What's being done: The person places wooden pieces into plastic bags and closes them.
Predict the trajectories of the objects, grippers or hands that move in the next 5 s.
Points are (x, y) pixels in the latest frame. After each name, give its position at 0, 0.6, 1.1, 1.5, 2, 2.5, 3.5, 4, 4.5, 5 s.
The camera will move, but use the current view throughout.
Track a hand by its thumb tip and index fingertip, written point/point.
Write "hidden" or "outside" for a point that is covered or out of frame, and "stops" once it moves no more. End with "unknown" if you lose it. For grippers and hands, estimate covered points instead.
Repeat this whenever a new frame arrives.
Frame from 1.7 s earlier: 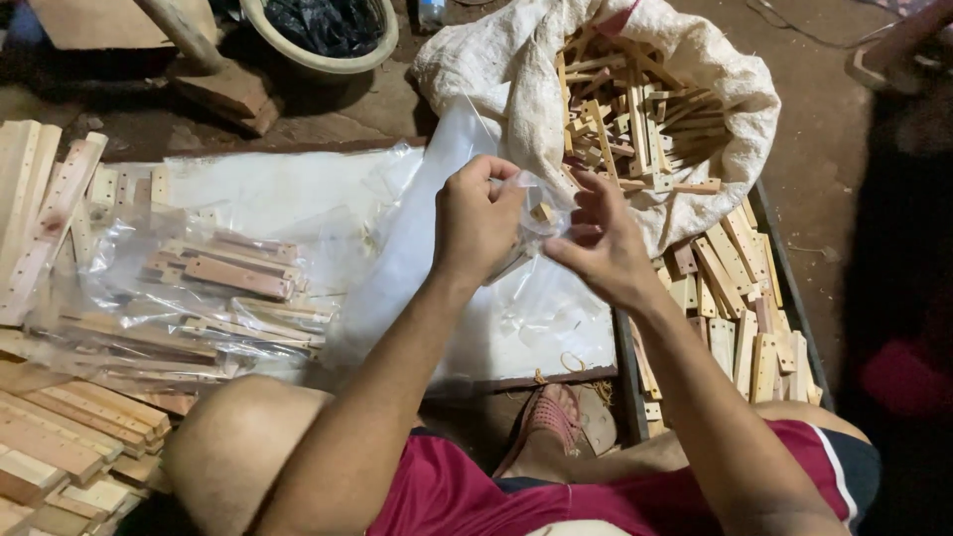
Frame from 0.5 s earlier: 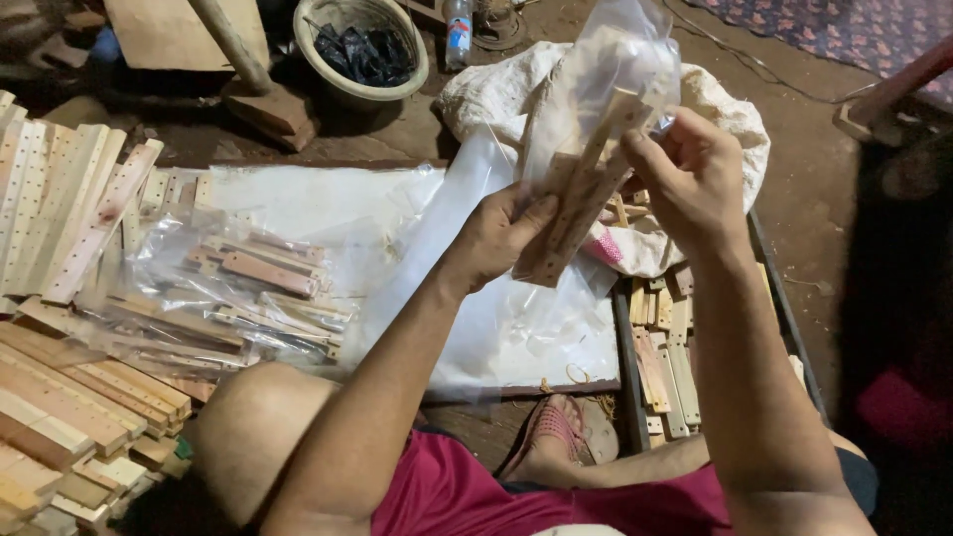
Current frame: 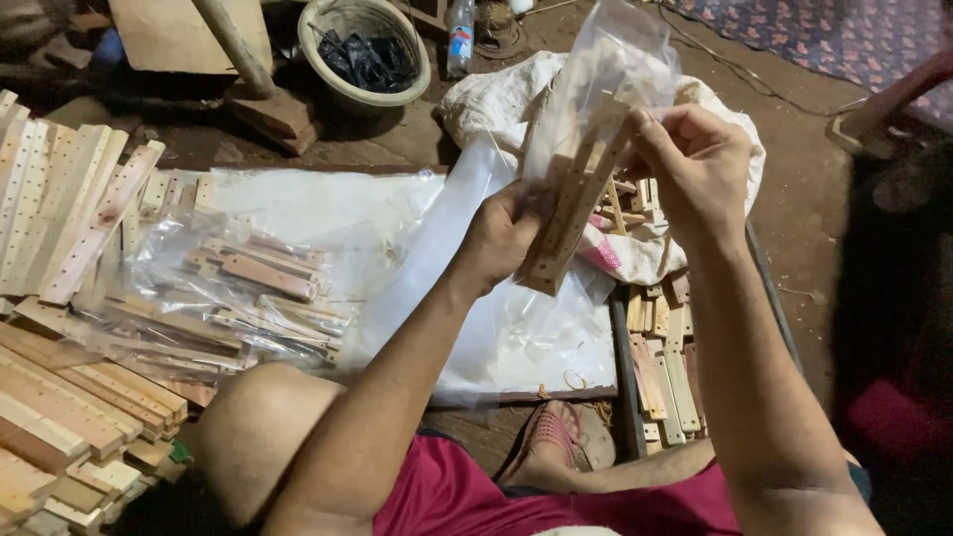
clear plastic bag of wooden pieces: (590, 161) (590, 151) (586, 156) (585, 152) (602, 130) (610, 120) (600, 147) (549, 199) (445, 220) (343, 270)
left hand: (542, 211)/(561, 192) (587, 250)/(552, 190) (574, 254)/(588, 213) (569, 247)/(568, 207) (574, 259)/(558, 207) (559, 236)/(528, 190) (560, 254)/(550, 221) (548, 206)/(549, 173) (444, 193)/(424, 171) (280, 178)/(289, 177)
right hand: (639, 121)/(637, 133) (631, 119)/(635, 131) (623, 125)/(626, 124) (569, 141)/(590, 161) (606, 125)/(624, 148) (619, 106)/(627, 125) (666, 89)/(669, 67) (573, 125)/(572, 134) (491, 207)/(463, 137) (377, 350)/(393, 344)

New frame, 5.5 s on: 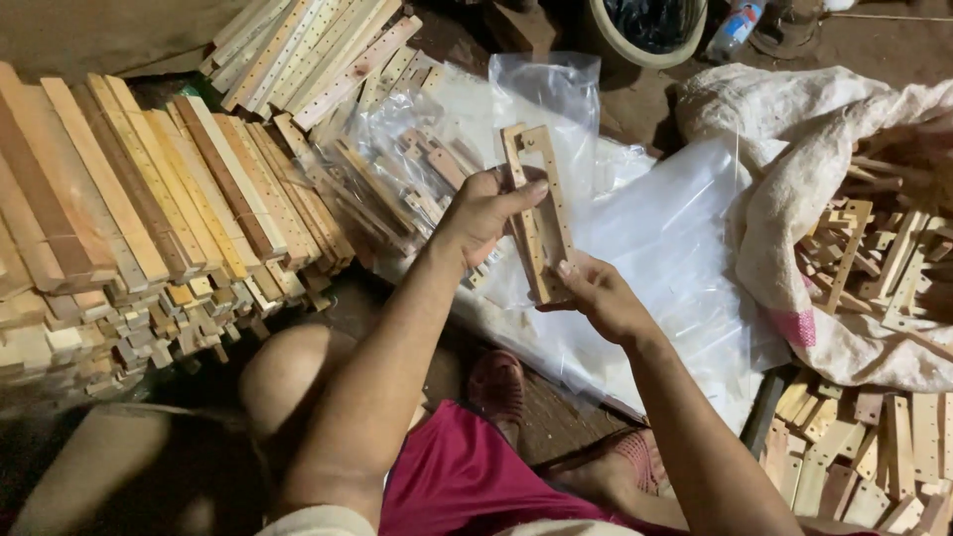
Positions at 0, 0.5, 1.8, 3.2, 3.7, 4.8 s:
clear plastic bag of wooden pieces: (541, 194) (498, 172) (391, 165) stops
clear plastic bag: hidden hidden hidden (679, 318) (761, 276) (821, 282)
left hand: (546, 185)/(540, 182) (501, 192)/(491, 192) (550, 147)/(575, 165) (665, 222)/(658, 223) (783, 205)/(785, 263) (693, 340)/(700, 334)
right hand: (559, 268)/(546, 263) (507, 248)/(512, 240) (574, 193)/(591, 157) (743, 339)/(747, 351) (730, 314)/(749, 321) (946, 244)/(926, 248)

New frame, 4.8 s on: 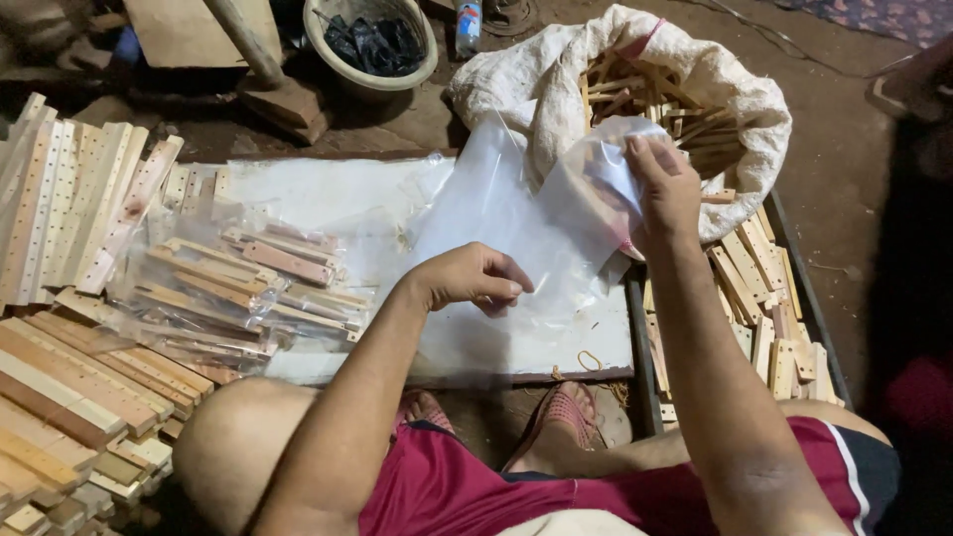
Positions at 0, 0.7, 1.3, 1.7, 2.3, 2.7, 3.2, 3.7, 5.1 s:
clear plastic bag: (584, 201) (487, 241) (509, 251) (529, 262) (540, 255) (544, 262) (588, 258) (653, 284) (639, 244)
left hand: (519, 295)/(526, 287) (485, 200)/(472, 211) (516, 214)/(512, 211) (525, 226)/(520, 211) (509, 222)/(512, 211) (525, 231)/(521, 235) (574, 216)/(578, 218) (656, 251)/(656, 251) (647, 203)/(643, 206)
right hand: (634, 135)/(633, 142) (509, 234)/(527, 206) (540, 223)/(563, 195) (552, 234)/(551, 222) (564, 239)/(569, 223) (563, 240)/(561, 226) (607, 228)/(607, 216) (706, 328)/(713, 323) (684, 230)/(684, 229)

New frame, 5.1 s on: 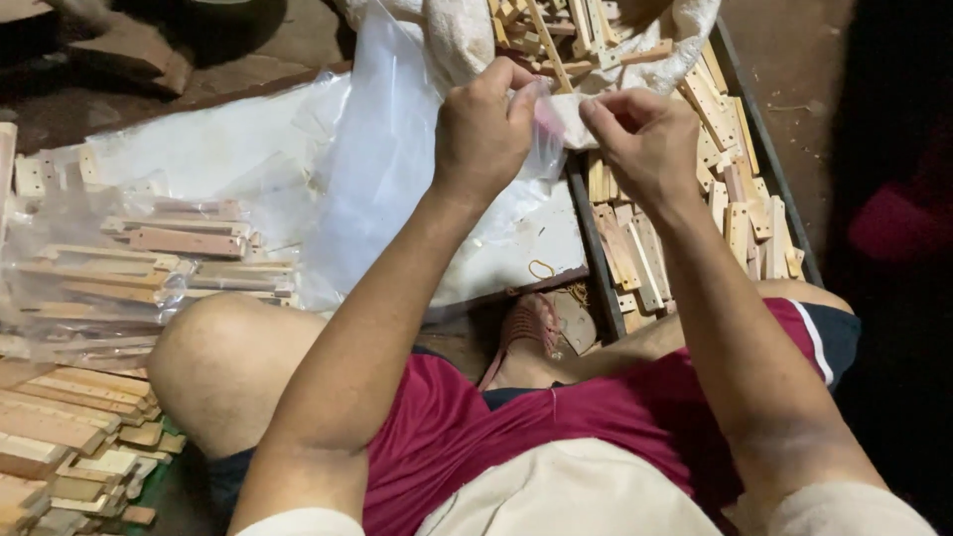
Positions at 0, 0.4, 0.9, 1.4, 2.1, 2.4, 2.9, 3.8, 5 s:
clear plastic bag: (539, 141) (556, 144) (569, 147) (534, 152) (477, 159) (445, 149) (384, 156) (439, 114) (456, 89)
short drilled wooden block: hidden hidden hidden hidden hidden (442, 174) (383, 170) (425, 145) hidden
short drilled wooden block: hidden (642, 265) (699, 128) (560, 119) (478, 162) (446, 178) (388, 173) (430, 149) hidden
long pale wooden strip with end tabs: (552, 6) (552, 6) (552, 6) (552, 6) (552, 6) (552, 6) (552, 6) (551, 27) outside
left hand: (532, 89)/(528, 94) (559, 104)/(557, 113) (570, 102)/(570, 111) (537, 86)/(538, 92) (462, 123)/(466, 115) (410, 104)/(420, 107) (362, 98)/(368, 96) (436, 48)/(439, 45) (442, 37)/(449, 45)
right hand: (587, 112)/(588, 111) (630, 243)/(632, 241) (737, 110)/(746, 110) (559, 140)/(569, 144) (484, 119)/(485, 113) (459, 92)/(459, 106) (588, 91)/(597, 81) (569, 58)/(568, 72) (654, 86)/(626, 56)

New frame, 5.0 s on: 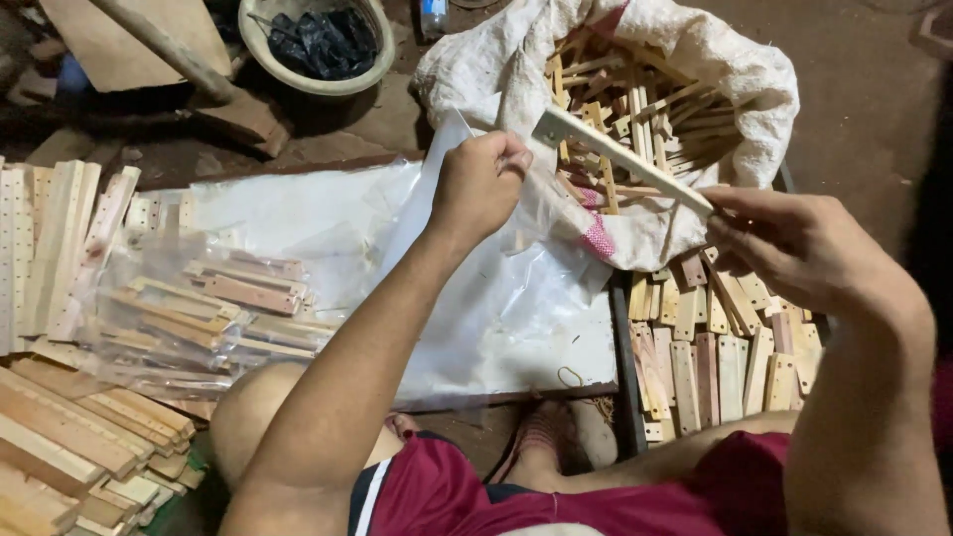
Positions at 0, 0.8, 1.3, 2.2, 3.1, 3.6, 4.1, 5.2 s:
clear plastic bag: (524, 208) (574, 219) (592, 203) (566, 233) (536, 264) (541, 250) (541, 243) (525, 196)
short drilled wooden block: hidden hidden (569, 230) hidden hidden hidden hidden (558, 257)
short drilled wooden block: hidden hidden (573, 233) hidden hidden hidden hidden (565, 261)
long pale wooden strip with end tabs: (622, 158) hidden hidden hidden hidden hidden hidden (508, 270)
long tan wooden strip with end tabs: (606, 167) (606, 167) (611, 155) (650, 186) hidden hidden hidden (512, 234)
left hand: (519, 163)/(525, 169) (569, 166)/(573, 171) (606, 137)/(607, 146) (555, 170)/(554, 183) (536, 207)/(541, 217) (536, 197)/(539, 201) (537, 198)/(542, 196) (557, 254)/(550, 217)
right hand: (726, 236)/(700, 200) (596, 185)/(594, 174) (612, 210)/(616, 205) (750, 199)/(753, 183) (563, 235)/(564, 234) (548, 234)/(558, 226) (550, 211)/(546, 204) (538, 87)/(520, 52)

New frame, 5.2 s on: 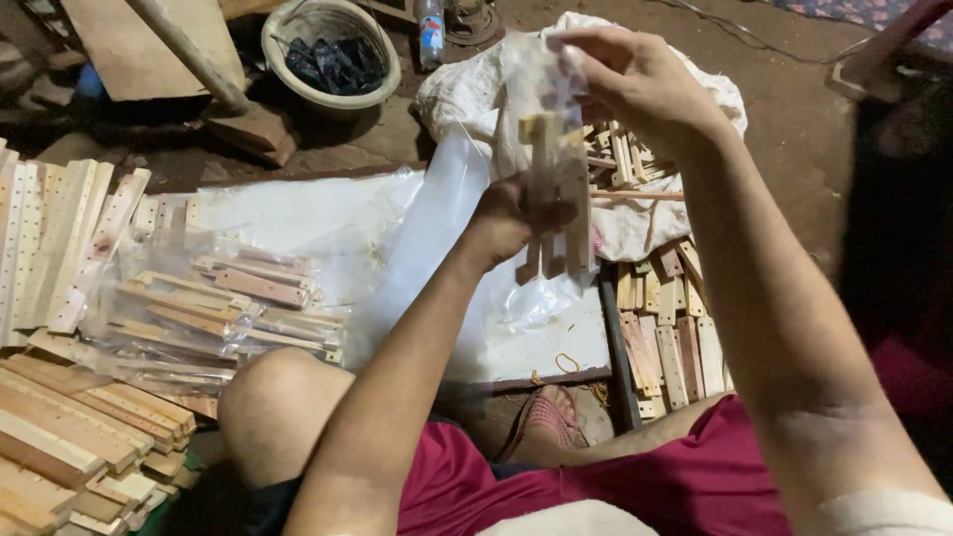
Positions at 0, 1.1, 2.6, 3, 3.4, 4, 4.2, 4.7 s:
clear plastic bag: (548, 164) (473, 150) (480, 198) (516, 174) (478, 174) (455, 151) (456, 151) (473, 176)
short drilled wooden block: (575, 216) (513, 189) hidden (533, 213) (494, 223) (506, 190) (498, 207) (511, 221)
short drilled wooden block: (581, 219) (522, 186) hidden (542, 212) (500, 224) (513, 188) (509, 198) (522, 216)
long pale wooden strip with end tabs: (546, 201) (472, 180) (460, 223) (504, 209) (455, 208) (453, 183) (451, 186) (467, 191)
long tan wooden strip with end tabs: (535, 201) (465, 185) (448, 228) (498, 212) (448, 210) (446, 188) (444, 191) (461, 197)
left hand: (572, 218)/(563, 192) (505, 150)/(494, 129) (491, 139)/(493, 144) (495, 139)/(499, 132) (439, 95)/(457, 91) (469, 179)/(472, 168) (461, 182)/(468, 166) (467, 191)/(480, 183)
right hand: (568, 64)/(550, 46) (511, 229)/(512, 230) (512, 199)/(528, 139) (529, 164)/(523, 146) (525, 161)/(514, 160) (528, 203)/(517, 182) (521, 194)/(514, 179) (497, 155)/(501, 155)

